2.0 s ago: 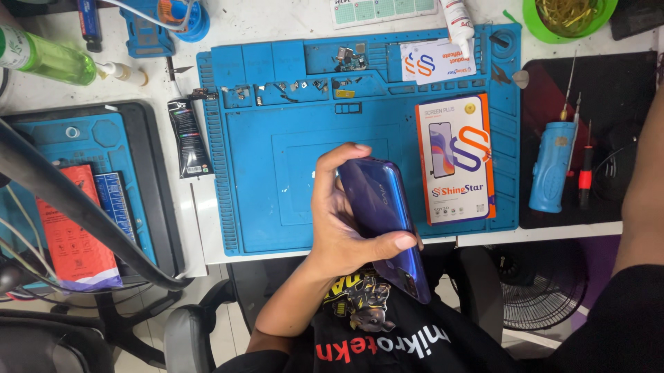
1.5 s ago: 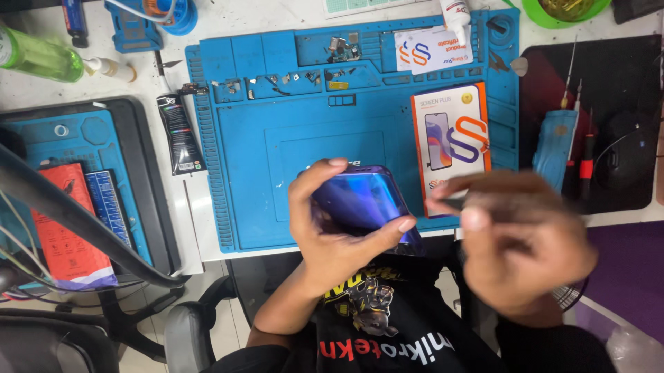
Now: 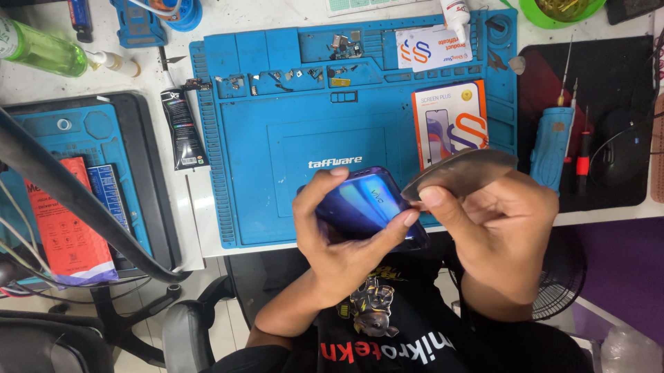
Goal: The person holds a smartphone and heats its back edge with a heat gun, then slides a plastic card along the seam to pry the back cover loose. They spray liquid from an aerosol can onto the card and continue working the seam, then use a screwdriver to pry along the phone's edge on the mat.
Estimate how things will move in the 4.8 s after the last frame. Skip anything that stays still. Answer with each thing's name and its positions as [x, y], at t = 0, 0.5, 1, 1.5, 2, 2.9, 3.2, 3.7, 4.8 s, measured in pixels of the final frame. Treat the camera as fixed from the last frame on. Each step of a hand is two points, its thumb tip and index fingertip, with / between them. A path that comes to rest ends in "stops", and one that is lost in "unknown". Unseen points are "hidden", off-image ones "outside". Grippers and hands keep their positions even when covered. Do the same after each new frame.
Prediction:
blue Vivo smartphone: [368, 209] [360, 203] [359, 200] [358, 200] [355, 199] [353, 197] stops
thin metal pry blade: [459, 173] [441, 165] [435, 163] [434, 166] [428, 179] [422, 191] [420, 184] [426, 180] [420, 177]
left hand: [407, 216]/[335, 173] [399, 210]/[328, 164] [395, 204]/[328, 159] [394, 205]/[326, 157] [394, 201]/[326, 158] [388, 202]/[320, 160] stops
right hand: [424, 188]/[433, 191] [409, 184]/[414, 173] [398, 179]/[408, 175] [392, 182]/[401, 177] [402, 177]/[413, 176] [396, 185]/[404, 170] [394, 180]/[402, 167] [394, 183]/[404, 174] [387, 181]/[393, 173]

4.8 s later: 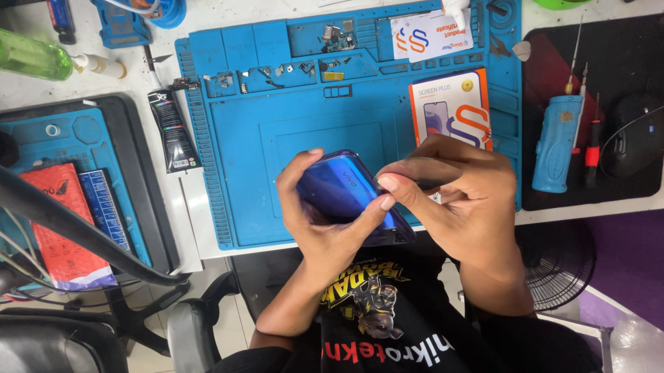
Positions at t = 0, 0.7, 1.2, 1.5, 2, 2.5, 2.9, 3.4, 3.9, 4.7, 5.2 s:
blue Vivo smartphone: [348, 194] [348, 195] [347, 195] [345, 196] [346, 191] [322, 189] [328, 181] [336, 192] [340, 199] [342, 192] [343, 192]
thin metal pry blade: [419, 172] [419, 165] [416, 171] [414, 160] [413, 160] [357, 135] [364, 128] [382, 147] [400, 161] [396, 150] [393, 157]
white plastic disassembly card: [400, 38] [400, 38] [400, 38] [400, 38] [400, 38] [400, 38] [400, 38] [437, 96] [422, 196] [420, 175] [417, 179]
left hand: [385, 198]/[316, 153] [388, 198]/[313, 156] [386, 199]/[314, 153] [386, 199]/[306, 154] [384, 195]/[311, 149] [332, 179]/[282, 132] [326, 165]/[319, 139] [337, 176]/[337, 133] [356, 189]/[348, 153] [358, 181]/[351, 154] [364, 181]/[358, 160]
right hand: [385, 177]/[392, 169] [388, 173]/[405, 175] [381, 176]/[388, 170] [389, 173]/[393, 166] [384, 169]/[390, 164] [443, 52]/[441, 35] [427, 65]/[433, 39] [455, 74]/[457, 70] [417, 157]/[412, 153] [429, 142]/[434, 138] [413, 139]/[426, 129]

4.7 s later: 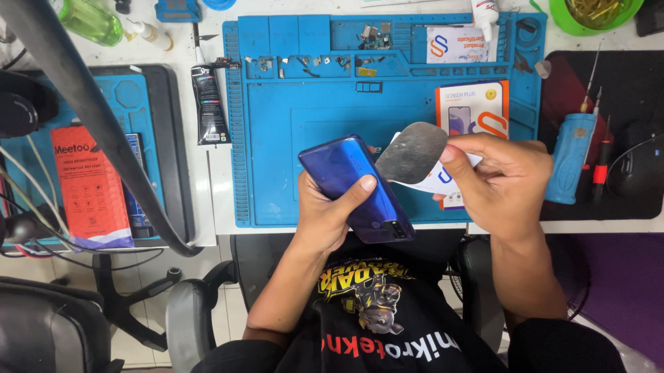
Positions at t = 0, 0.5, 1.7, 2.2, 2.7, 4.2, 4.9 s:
blue Vivo smartphone: [355, 189] [356, 189] [353, 191] [358, 208] [370, 224] [366, 227] [361, 236]
thin metal pry blade: [412, 153] [412, 157] [427, 17] [439, 19] stops
white plastic disassembly card: [436, 176] [437, 176] [420, 166] [422, 206] [445, 218] [432, 213] [429, 227]
left hand: [372, 179]/[368, 153] [378, 180]/[373, 159] [366, 178]/[361, 161] [375, 201]/[369, 161] [381, 215]/[368, 154] [373, 220]/[371, 179] [301, 207]/[366, 196]
right hand: [444, 149]/[449, 146] [432, 142]/[445, 134] [410, 22]/outside [426, 193]/[425, 184] [417, 211]/[419, 203] [402, 208]/[409, 210] [403, 214]/[407, 218]

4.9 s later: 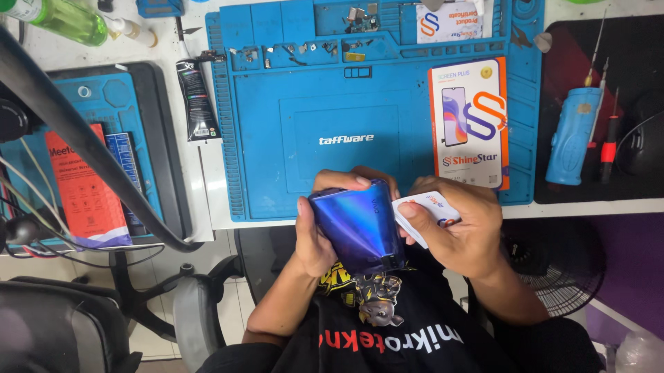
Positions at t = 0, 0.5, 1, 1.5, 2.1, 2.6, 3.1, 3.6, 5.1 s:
blue Vivo smartphone: [358, 226] [359, 227] [356, 227] [268, 294] [189, 305] [149, 312] [298, 202] [353, 193] [318, 171]
white plastic disassembly card: [426, 214] [422, 209] [416, 200] [306, 241] [161, 255] [124, 258] [318, 145] [383, 128] [330, 105]
heat gun: hidden hidden hidden hidden [259, 167] [257, 254] [562, 213] [527, 197] [464, 240]
left hand: [296, 199]/[362, 185] [296, 200]/[362, 186] [294, 198]/[357, 185] [187, 293]/[226, 258] [139, 338]/[132, 293] [87, 352]/[59, 304] [236, 214]/[273, 136] [307, 216]/[349, 128] [265, 179]/[291, 114]
right hand: [401, 203]/[406, 206] [399, 197]/[402, 200] [393, 191]/[399, 190] [336, 208]/[323, 216] [235, 179]/[227, 157] [261, 264]/[253, 234] [604, 229]/[660, 238] [572, 218]/outside [590, 267]/[570, 253]

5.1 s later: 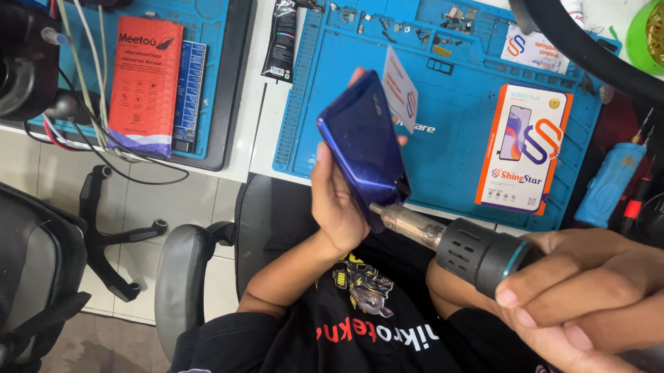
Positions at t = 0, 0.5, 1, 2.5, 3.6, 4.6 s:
blue Vivo smartphone: [364, 150] [317, 124] [316, 134] [372, 163] [306, 129] [374, 159]
white plastic disassembly card: [399, 90] [351, 51] [363, 61] [428, 111] [350, 57] [426, 102]
heat gun: [479, 256] [468, 256] [508, 234] [501, 230] [487, 217] [500, 223]
left hand: [314, 140]/[355, 89] [249, 127]/[299, 74] [244, 129]/[301, 81] [318, 158]/[373, 109] [232, 123]/[286, 78] [324, 152]/[372, 107]
right hand: [602, 304]/[581, 290] [608, 356]/[573, 316] [594, 298]/[593, 270] [548, 264]/[564, 244] [603, 276]/[610, 253] [582, 242]/[585, 244]

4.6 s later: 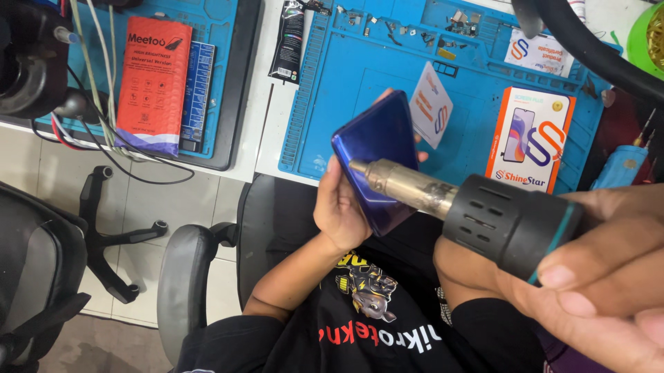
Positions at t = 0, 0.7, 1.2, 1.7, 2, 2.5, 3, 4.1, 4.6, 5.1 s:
blue Vivo smartphone: [378, 161] [384, 170] [383, 167] [336, 131] [322, 127] [345, 147] [377, 165] [335, 115] [364, 143] [353, 138]
white plastic disassembly card: [431, 105] [439, 109] [441, 112] [385, 64] [373, 60] [413, 95] [438, 108] [391, 54] [429, 87] [409, 92]
heat gun: [503, 225] [535, 210] [499, 231] [452, 257] [484, 245] [515, 215] [532, 204] [483, 233] [517, 197] [452, 220]
left hand: [329, 153]/[376, 109] [337, 162]/[378, 113] [336, 163]/[380, 114] [271, 123]/[328, 82] [251, 118]/[310, 73] [286, 126]/[349, 89] [333, 145]/[380, 110] [268, 97]/[331, 60] [312, 117]/[368, 77] [301, 117]/[361, 91]
right hand: [585, 244]/[588, 247] [578, 232]/[590, 248] [559, 232]/[569, 250] [526, 354]/[546, 323] [552, 336]/[565, 312] [613, 260]/[640, 244] [590, 234]/[602, 244] [593, 335]/[616, 294] [587, 257]/outside [592, 275]/[574, 268]

